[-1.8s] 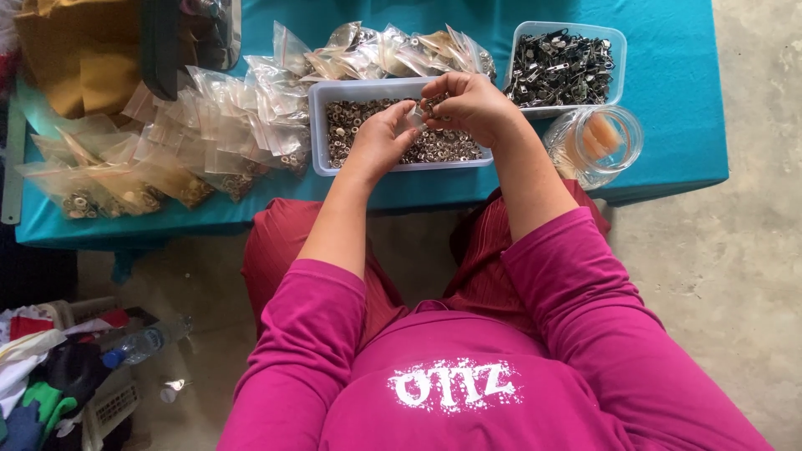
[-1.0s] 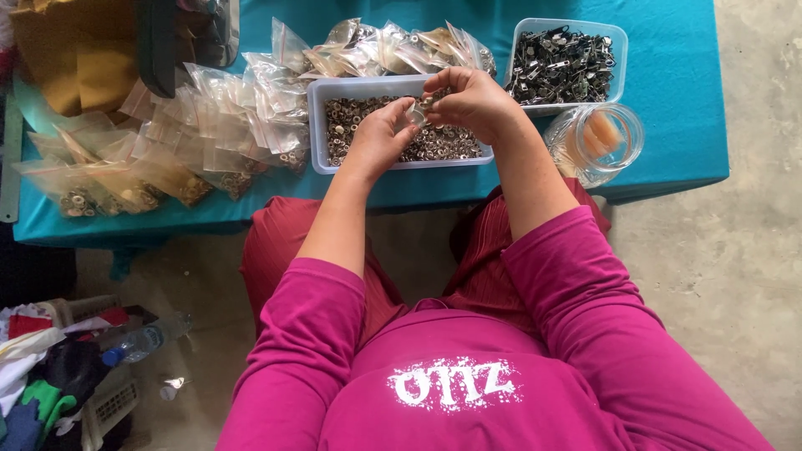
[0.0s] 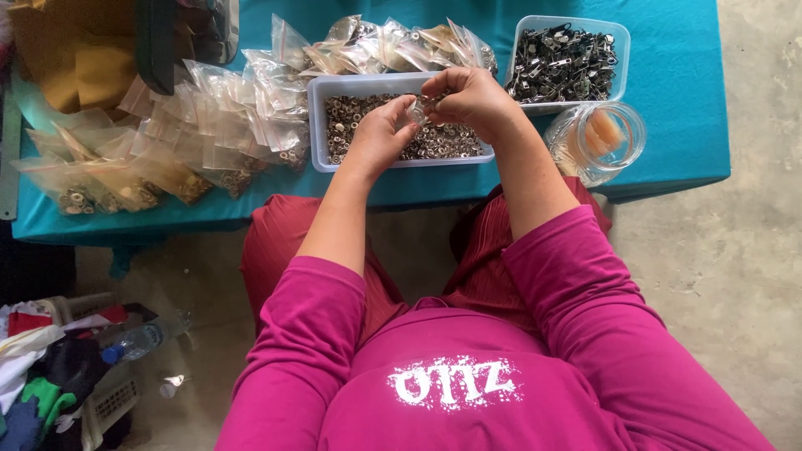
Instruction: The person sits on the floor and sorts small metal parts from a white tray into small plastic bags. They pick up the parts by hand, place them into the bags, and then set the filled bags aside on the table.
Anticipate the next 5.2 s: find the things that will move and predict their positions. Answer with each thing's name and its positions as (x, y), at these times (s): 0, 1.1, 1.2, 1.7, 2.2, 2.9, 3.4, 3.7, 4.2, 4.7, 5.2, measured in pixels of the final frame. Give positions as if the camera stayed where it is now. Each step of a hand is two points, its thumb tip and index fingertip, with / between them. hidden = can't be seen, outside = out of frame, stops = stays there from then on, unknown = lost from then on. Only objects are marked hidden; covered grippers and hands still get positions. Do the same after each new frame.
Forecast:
left hand: (417, 126)/(416, 98) (418, 126)/(418, 99) (417, 127)/(417, 100) (417, 127)/(417, 100) (417, 127)/(417, 100) (417, 126)/(418, 100) (420, 125)/(421, 101) (417, 127)/(419, 100) (418, 126)/(419, 99) (424, 125)/(425, 105) (416, 95)/(414, 63)
right hand: (433, 111)/(425, 92) (430, 107)/(422, 96) (429, 107)/(421, 98) (437, 111)/(421, 98) (434, 111)/(421, 97) (432, 111)/(419, 97) (427, 105)/(414, 91) (432, 104)/(414, 92) (433, 102)/(410, 83) (451, 58)/(401, 54) (493, 42)/(464, 41)

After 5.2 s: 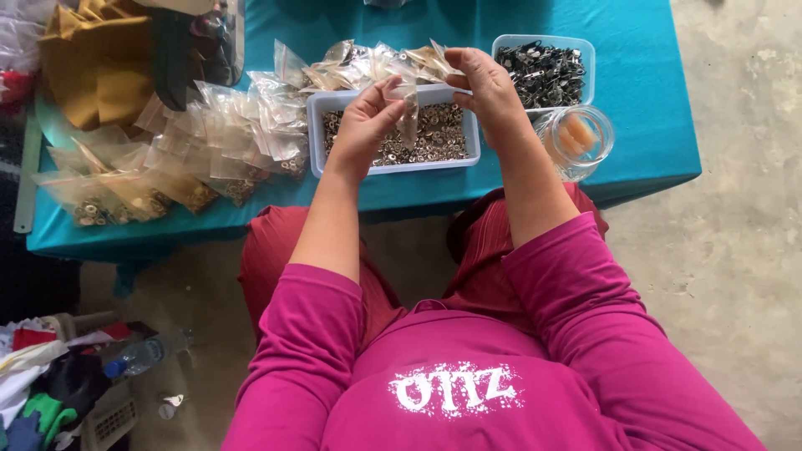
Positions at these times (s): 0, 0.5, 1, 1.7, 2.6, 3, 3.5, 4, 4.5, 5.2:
small clear zip bag: (406, 115) (406, 117) (396, 120) (386, 119) (395, 116) (402, 119) (406, 115) (409, 119) stops
handful of small metal rings: hidden hidden hidden hidden (441, 115) (435, 100) (435, 93) (429, 100) stops
left hand: (404, 103)/(401, 76) (405, 104)/(402, 78) (392, 101)/(382, 78) (390, 102)/(381, 80) (397, 105)/(389, 81) (408, 112)/(400, 86) (409, 119)/(403, 95) (415, 129)/(413, 103) stops
right hand: (467, 54)/(443, 55) (583, 100)/(577, 100) (420, 153)/(414, 129) (420, 144)/(412, 145) (435, 111)/(427, 97) (436, 103)/(428, 83) (438, 100)/(431, 73) (431, 106)/(420, 84) (430, 109)/(417, 92) (427, 108)/(415, 94)

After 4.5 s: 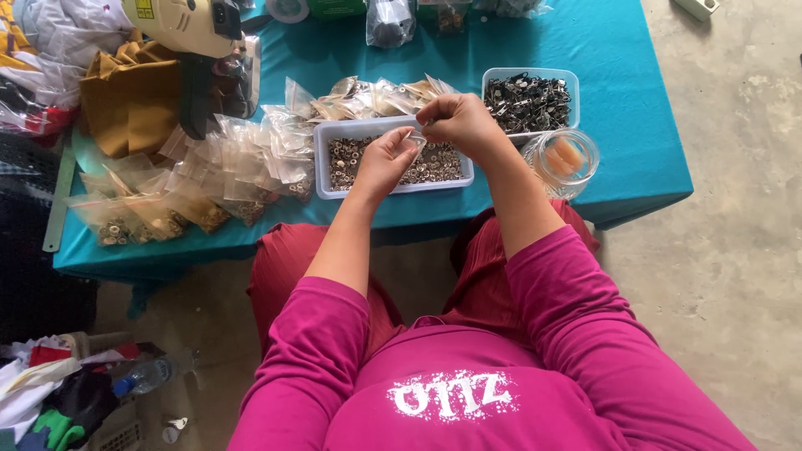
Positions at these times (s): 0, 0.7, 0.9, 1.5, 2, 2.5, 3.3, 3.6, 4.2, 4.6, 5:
small clear zip bag: (415, 144) (416, 144) (416, 143) (416, 144) (415, 144) (414, 140) (413, 143) (415, 157) (390, 49) (392, 89) hidden
left hand: (417, 155)/(416, 132) (416, 155)/(417, 132) (416, 154)/(417, 132) (416, 152)/(418, 131) (415, 147)/(418, 128) (415, 138)/(407, 109) (428, 170)/(429, 159) (419, 178)/(421, 169) (377, 126)/(361, 98) (374, 126)/(359, 97) (394, 139)/(381, 111)
right hand: (429, 133)/(416, 117) (427, 131)/(415, 119) (425, 133)/(415, 123) (428, 129)/(412, 125) (424, 129)/(409, 129) (420, 137)/(419, 133) (410, 131)/(410, 131) (426, 145)/(423, 146) (397, 45)/(393, 45) (403, 83)/(400, 76) (566, 127)/(562, 128)

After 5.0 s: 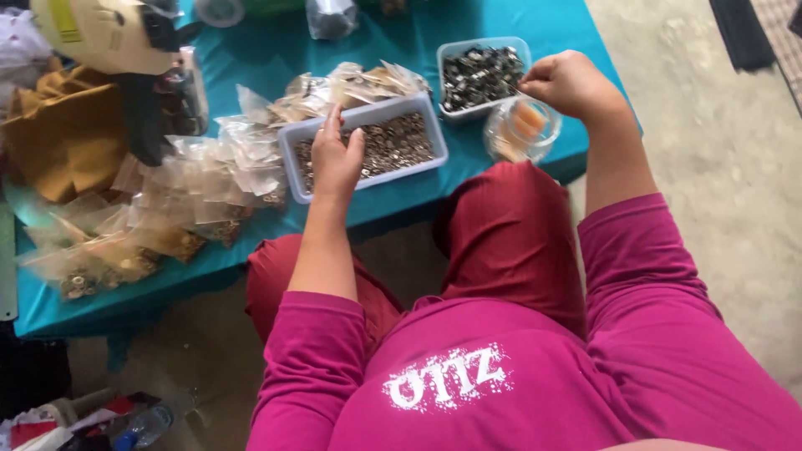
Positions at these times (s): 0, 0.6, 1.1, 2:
left hand: (358, 132)/(339, 105) (371, 167)/(357, 138) (377, 218)/(370, 192) (380, 225)/(375, 200)
right hand: (521, 90)/(517, 92) (489, 161)/(504, 143) (500, 178)/(498, 171) (518, 117)/(517, 114)

